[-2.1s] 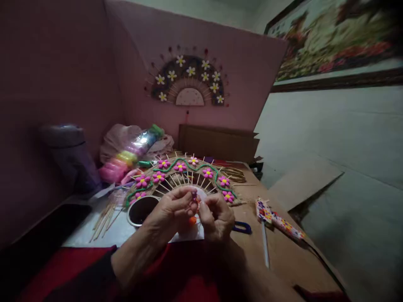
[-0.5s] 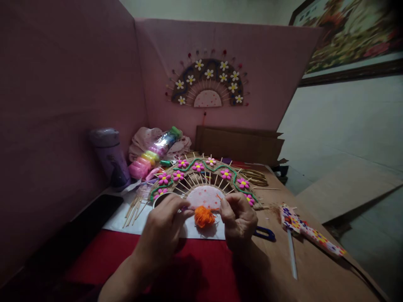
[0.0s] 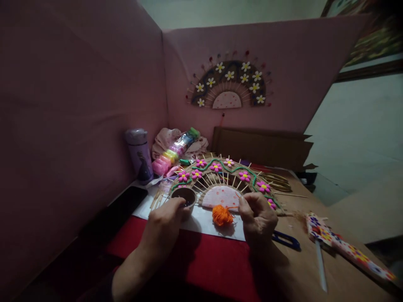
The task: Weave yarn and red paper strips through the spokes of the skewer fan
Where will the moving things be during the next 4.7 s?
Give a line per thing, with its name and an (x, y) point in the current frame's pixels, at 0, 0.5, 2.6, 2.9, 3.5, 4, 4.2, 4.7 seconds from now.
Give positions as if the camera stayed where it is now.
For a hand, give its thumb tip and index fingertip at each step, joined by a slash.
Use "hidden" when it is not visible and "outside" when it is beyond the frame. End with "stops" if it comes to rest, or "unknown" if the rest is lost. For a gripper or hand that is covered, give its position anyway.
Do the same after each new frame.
brown paper cup: (184, 202) (155, 184) (152, 180) stops
left hand: (187, 208)/(189, 205) (155, 181)/(154, 181) unknown
right hand: (240, 199)/(240, 204) (239, 200)/(239, 206) (236, 199)/(238, 205) (235, 199)/(235, 204) (224, 202)/(223, 203) stops

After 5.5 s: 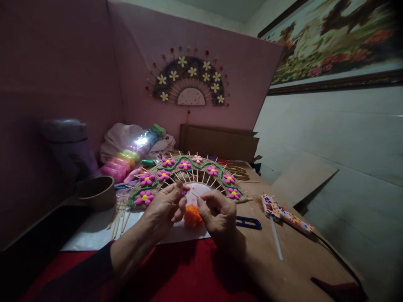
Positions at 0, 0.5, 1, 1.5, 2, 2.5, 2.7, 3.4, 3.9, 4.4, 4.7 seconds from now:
small purple bead: (184, 192) (190, 194) (190, 194) (191, 194) (191, 196) (191, 196) (191, 196) (192, 196) (192, 196) hidden hidden
left hand: (186, 181)/(188, 190) (189, 192)/(193, 190) (191, 195)/(192, 191) (190, 195)/(192, 192) (192, 194)/(193, 191) (191, 192)/(192, 192) (192, 193)/(192, 192) (195, 195)/(190, 195) (195, 194)/(191, 194) (198, 196)/(194, 196) (197, 194)/(196, 197)

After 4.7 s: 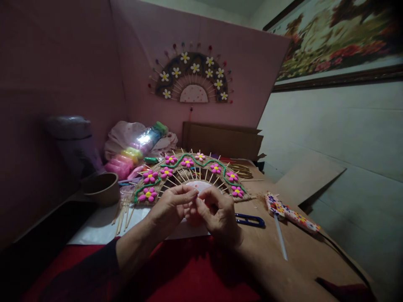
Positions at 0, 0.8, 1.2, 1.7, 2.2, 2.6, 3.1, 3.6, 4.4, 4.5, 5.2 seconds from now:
small purple bead: hidden hidden hidden hidden hidden hidden (200, 202) (198, 193) (196, 192) hidden hidden
left hand: (200, 191)/(198, 194) (199, 192)/(193, 195) (199, 195)/(195, 191) (197, 187)/(195, 195) (192, 182)/(189, 192) (195, 184)/(191, 192) (202, 193)/(202, 191) (201, 197)/(199, 189) (202, 191)/(199, 192) (201, 192)/(198, 192) (195, 188)/(192, 193)
right hand: (198, 202)/(199, 205) (197, 200)/(198, 204) (195, 203)/(194, 194) (195, 199)/(194, 192) (194, 200)/(194, 198) (192, 203)/(189, 197) (199, 188)/(195, 192) (206, 180)/(206, 188) (208, 179)/(207, 186) (209, 179)/(208, 186) (208, 184)/(204, 174)

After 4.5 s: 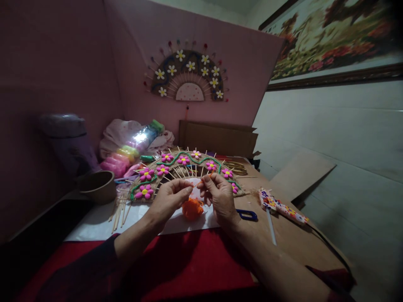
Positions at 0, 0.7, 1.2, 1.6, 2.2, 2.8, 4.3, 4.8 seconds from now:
left hand: (196, 188)/(193, 189) (190, 184)/(187, 190) (191, 185)/(186, 191) (193, 186)/(189, 190) (190, 186)/(186, 192) (187, 182)/(183, 185) (193, 192)/(195, 195) (193, 184)/(188, 191)
right hand: (204, 175)/(203, 183) (202, 181)/(199, 170) (192, 188)/(188, 192) (193, 187)/(189, 191) (196, 182)/(196, 187) (196, 180)/(196, 187) (192, 183)/(195, 191) (192, 185)/(188, 184)

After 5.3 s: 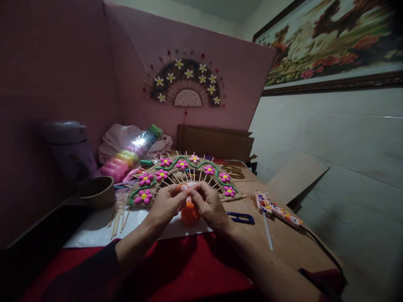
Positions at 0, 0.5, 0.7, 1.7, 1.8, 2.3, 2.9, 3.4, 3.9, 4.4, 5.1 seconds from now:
left hand: (194, 189)/(186, 198) (192, 190)/(185, 199) (193, 191)/(187, 198) (190, 190)/(185, 199) (190, 189)/(184, 198) (191, 189)/(187, 197) (185, 196)/(187, 198) (187, 194)/(186, 196) (186, 193)/(185, 195) (187, 192)/(187, 195) (191, 188)/(192, 188)
right hand: (190, 190)/(191, 196) (193, 196)/(186, 190) (193, 194)/(186, 193) (192, 192)/(190, 194) (193, 192)/(191, 192) (192, 196)/(187, 196) (197, 190)/(197, 195) (196, 186)/(199, 196) (207, 184)/(202, 176) (191, 193)/(190, 195) (192, 192)/(190, 194)

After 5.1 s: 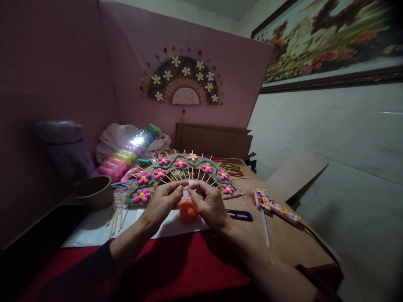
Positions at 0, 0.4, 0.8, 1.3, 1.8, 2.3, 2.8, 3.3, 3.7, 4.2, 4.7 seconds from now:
blue thread snips: (239, 215) (239, 215) (239, 215) (239, 215) (239, 215) (239, 215) (239, 215) (224, 213) (225, 213) (208, 212) (205, 226)
left hand: (189, 186)/(190, 186) (187, 184)/(180, 193) (185, 191)/(183, 187) (184, 189)/(183, 192) (183, 189)/(184, 192) (187, 188)/(182, 196) (189, 185)/(185, 191) (187, 183)/(187, 188) stops
right hand: (190, 190)/(188, 192) (188, 193)/(186, 196) (189, 191)/(188, 193) (191, 189)/(190, 192) (191, 190)/(189, 192) (193, 188)/(191, 191) (200, 180)/(197, 182) (236, 214)/(229, 212) (233, 211)/(227, 210) (210, 198)/(200, 212) (202, 206)/(192, 221)

